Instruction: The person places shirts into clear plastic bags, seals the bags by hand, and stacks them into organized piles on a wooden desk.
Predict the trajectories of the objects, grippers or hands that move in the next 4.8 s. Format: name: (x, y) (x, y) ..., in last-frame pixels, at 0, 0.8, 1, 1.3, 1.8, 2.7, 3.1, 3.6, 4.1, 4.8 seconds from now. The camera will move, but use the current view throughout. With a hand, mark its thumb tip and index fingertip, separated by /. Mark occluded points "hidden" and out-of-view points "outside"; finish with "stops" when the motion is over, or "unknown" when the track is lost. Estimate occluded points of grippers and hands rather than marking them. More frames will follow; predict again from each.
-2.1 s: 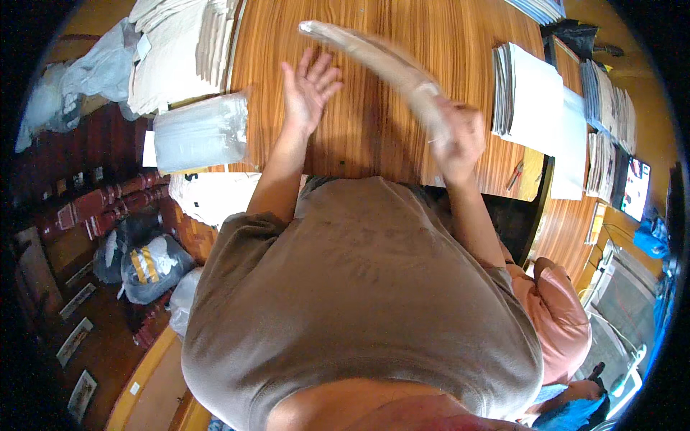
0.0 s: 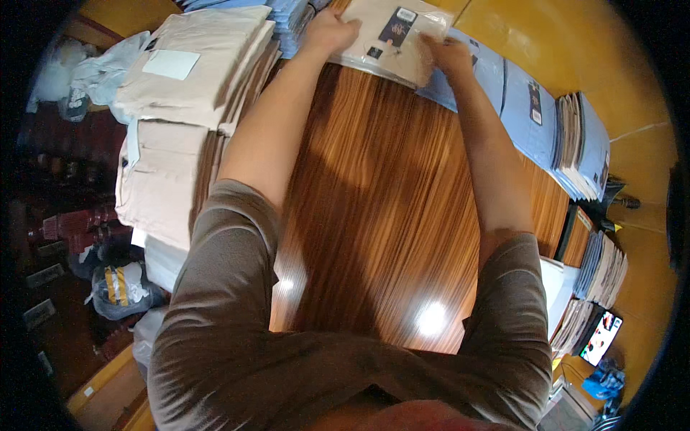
beige shirt packed in clear plastic: (390, 38) (336, 42) (336, 42) (336, 42) (336, 42) hidden hidden hidden hidden hidden
folded beige shirt with navy tag: (160, 179) (160, 179) (160, 179) (179, 187) (158, 193) (364, 304) (354, 310) (358, 304) (360, 313) (360, 317)
left hand: (357, 25)/(339, 24) (287, 325)/(279, 309) (138, 198)/(126, 191) (147, 184)/(140, 175) (243, 255)/(258, 234) (324, 296)/(331, 281) (326, 288)/(328, 279) (322, 289)/(327, 283) (325, 287)/(327, 285) (329, 288)/(328, 284)
right hand: (420, 39)/(434, 44) (311, 235)/(312, 226) (216, 194)/(229, 174) (188, 174)/(206, 161) (164, 181)/(190, 157) (397, 313)/(402, 300) (333, 255)/(352, 234) (394, 320)/(397, 306) (366, 320)/(370, 306) (361, 328)/(364, 319)

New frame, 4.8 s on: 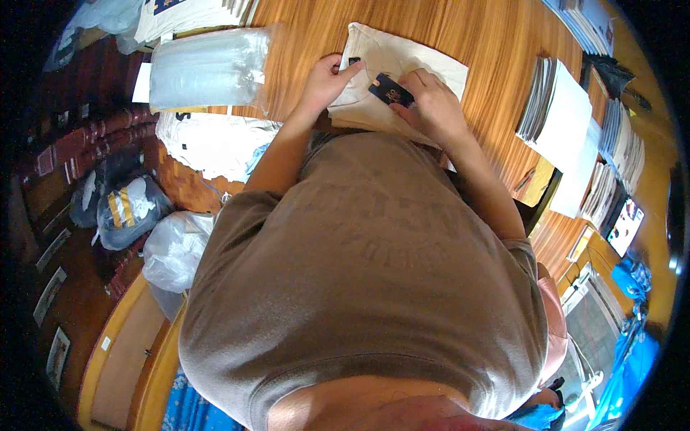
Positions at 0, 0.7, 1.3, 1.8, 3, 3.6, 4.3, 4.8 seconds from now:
folded beige shirt with navy tag: (399, 86) (399, 85) (416, 89) (416, 85) (420, 88) stops
clear plastic bag: hidden hidden hidden hidden hidden (206, 73) (225, 54) (196, 73)
stack of clear plastic bags: (209, 68) (209, 68) (209, 68) (209, 68) (209, 68) (209, 68) (237, 63) (214, 72)
left hand: (362, 64)/(358, 69) (355, 66)/(356, 70) (362, 115)/(356, 111) (365, 124)/(357, 123) (408, 109)/(415, 68) (258, 100)/(218, 69) (221, 75)/(203, 68) (222, 73)/(170, 49)
right hand: (400, 102)/(404, 85) (447, 96)/(460, 90) (448, 130)/(450, 133) (440, 143)/(437, 153) (446, 81)/(443, 88) (300, 64)/(298, 61) (199, 11)/outside (173, 42)/(185, 28)

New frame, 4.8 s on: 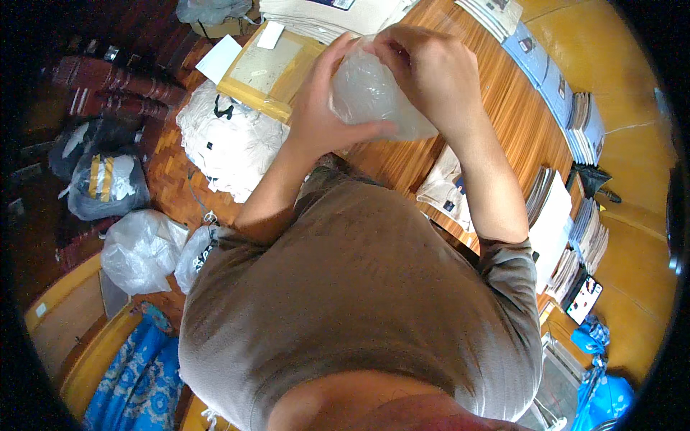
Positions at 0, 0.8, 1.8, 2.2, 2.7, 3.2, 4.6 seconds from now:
clear plastic bag: (379, 92) (548, 35) (553, 199) (529, 170) (515, 150) (527, 116) (487, 113)
stack of clear plastic bags: (377, 99) (359, 88) (327, 84) stops
left hand: (385, 105)/(356, 49) (319, 53)/(329, 46) (541, 188)/(564, 161) (537, 145)/(534, 132) (507, 138)/(501, 134) (532, 158)/(527, 150) (448, 119)/(441, 118)
right hand: (377, 49)/(383, 46) (653, 114)/(638, 87) (606, 193)/(596, 183) (546, 189)/(533, 174) (529, 172)/(525, 170) (544, 165)/(548, 162) (491, 159)/(490, 158)

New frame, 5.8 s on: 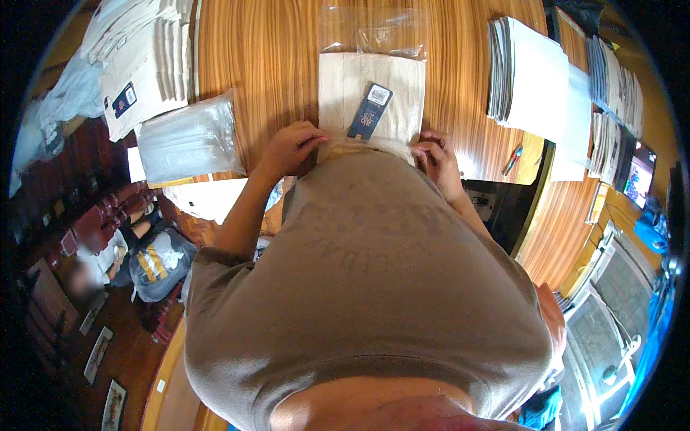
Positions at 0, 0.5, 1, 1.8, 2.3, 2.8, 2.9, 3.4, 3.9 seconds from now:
folded beige shirt with navy tag: (371, 106) (356, 81) (335, 69) (353, 89) (367, 110) (380, 89) (370, 64) (350, 60) (362, 53)
clear plastic bag: (372, 78) (351, 72) (337, 73) (355, 94) (368, 117) (379, 96) (370, 70) (362, 69) (371, 61)
left hand: (321, 140)/(321, 136) (375, 129)/(374, 118) (400, 151)/(407, 138) (370, 172)/(372, 128) (356, 174)/(360, 170) (324, 30)/(332, 21) (328, 4)/outside (380, 90)/(386, 63) (409, 101)/(410, 66)
right hand: (416, 152)/(419, 146) (430, 119)/(431, 117) (373, 83)/(371, 96) (419, 123)/(399, 126) (427, 175)/(415, 164) (417, 122)/(521, 128) (431, 80)/(515, 81) (444, 134)/(455, 130) (417, 87)/(411, 74)

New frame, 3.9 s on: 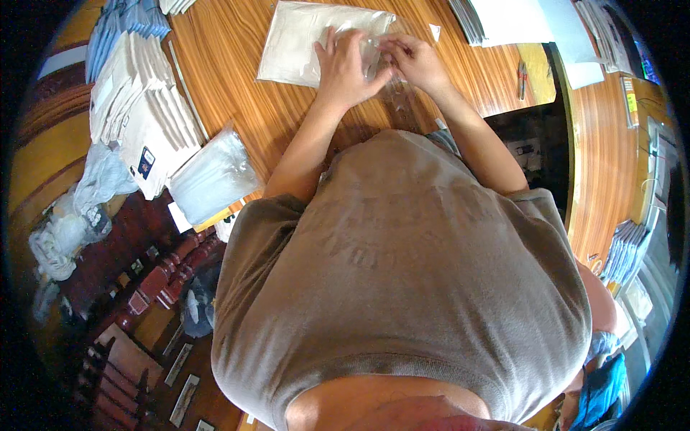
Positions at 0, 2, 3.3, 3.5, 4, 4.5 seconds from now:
folded beige shirt with navy tag: (326, 45) (326, 34) (332, 38) (336, 40) (342, 44) (348, 41)
clear plastic bag: (334, 47) (334, 42) (340, 47) (343, 49) (348, 52) (352, 48)
left hand: (387, 65)/(368, 34) (404, 76)/(414, 62) (396, 80)/(407, 58) (397, 80)/(411, 57) (398, 79)/(415, 56) (398, 81)/(420, 63)
right hand: (389, 50)/(380, 42) (429, 80)/(428, 71) (411, 96)/(409, 81) (408, 91)/(410, 81) (421, 92)/(415, 83) (425, 106)/(421, 100)

